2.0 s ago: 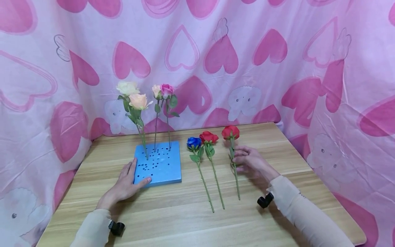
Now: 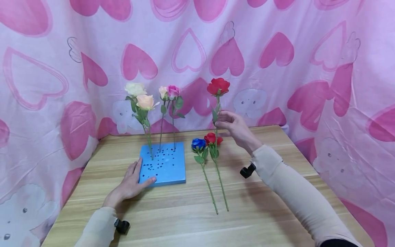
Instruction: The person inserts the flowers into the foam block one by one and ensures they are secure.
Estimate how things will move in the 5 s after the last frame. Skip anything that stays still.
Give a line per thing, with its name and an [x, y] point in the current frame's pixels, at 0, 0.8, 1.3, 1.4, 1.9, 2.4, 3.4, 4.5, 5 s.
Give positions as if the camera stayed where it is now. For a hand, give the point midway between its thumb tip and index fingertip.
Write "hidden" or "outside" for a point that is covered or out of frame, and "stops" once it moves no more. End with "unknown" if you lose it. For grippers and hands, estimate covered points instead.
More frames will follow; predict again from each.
red rose with narrow leaves: [217, 112] [193, 110] [174, 116] [172, 117] [164, 120] stops
right hand: [216, 120] [191, 117] [173, 123] [170, 123] [162, 128] [160, 127] [159, 130] [168, 130] [173, 129]

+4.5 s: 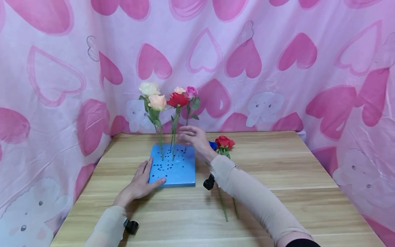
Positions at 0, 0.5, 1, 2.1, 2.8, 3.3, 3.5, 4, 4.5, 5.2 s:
right hand: [180, 132] [185, 131] [196, 129] [233, 129] [234, 150] [232, 160] [231, 162] [229, 167] [229, 171] [231, 171]

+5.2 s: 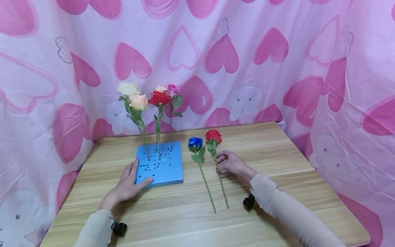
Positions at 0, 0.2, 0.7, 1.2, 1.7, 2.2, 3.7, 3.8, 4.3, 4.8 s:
red rose with broad leaves: [215, 155] [215, 154] [215, 147] [214, 134] [214, 121] [199, 114] [170, 111] stops
right hand: [216, 165] [217, 164] [217, 156] [216, 143] [213, 133] [197, 125] [169, 121] [169, 121] [168, 122] [169, 124]

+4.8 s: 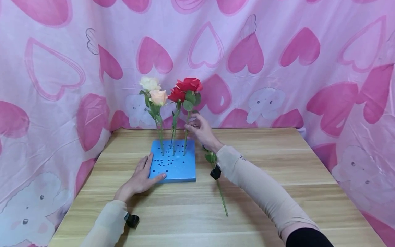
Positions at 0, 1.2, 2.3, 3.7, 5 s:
right hand: [187, 122] [189, 128] [212, 134] [219, 158] [219, 163]

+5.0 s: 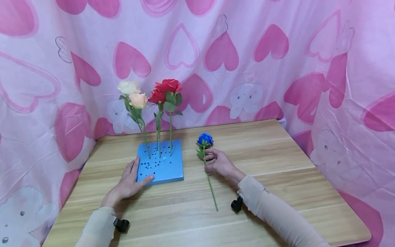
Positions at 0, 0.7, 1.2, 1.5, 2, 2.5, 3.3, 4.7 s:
blue rose: [205, 158] [207, 151] [206, 142] [204, 134] [200, 122] [194, 117] [162, 118] [140, 125]
right hand: [205, 160] [207, 157] [207, 147] [204, 141] [200, 134] [193, 128] [162, 131] [140, 136]

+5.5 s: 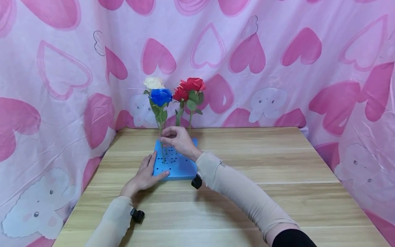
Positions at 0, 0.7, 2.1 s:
right hand: [159, 137] [159, 141] [175, 139]

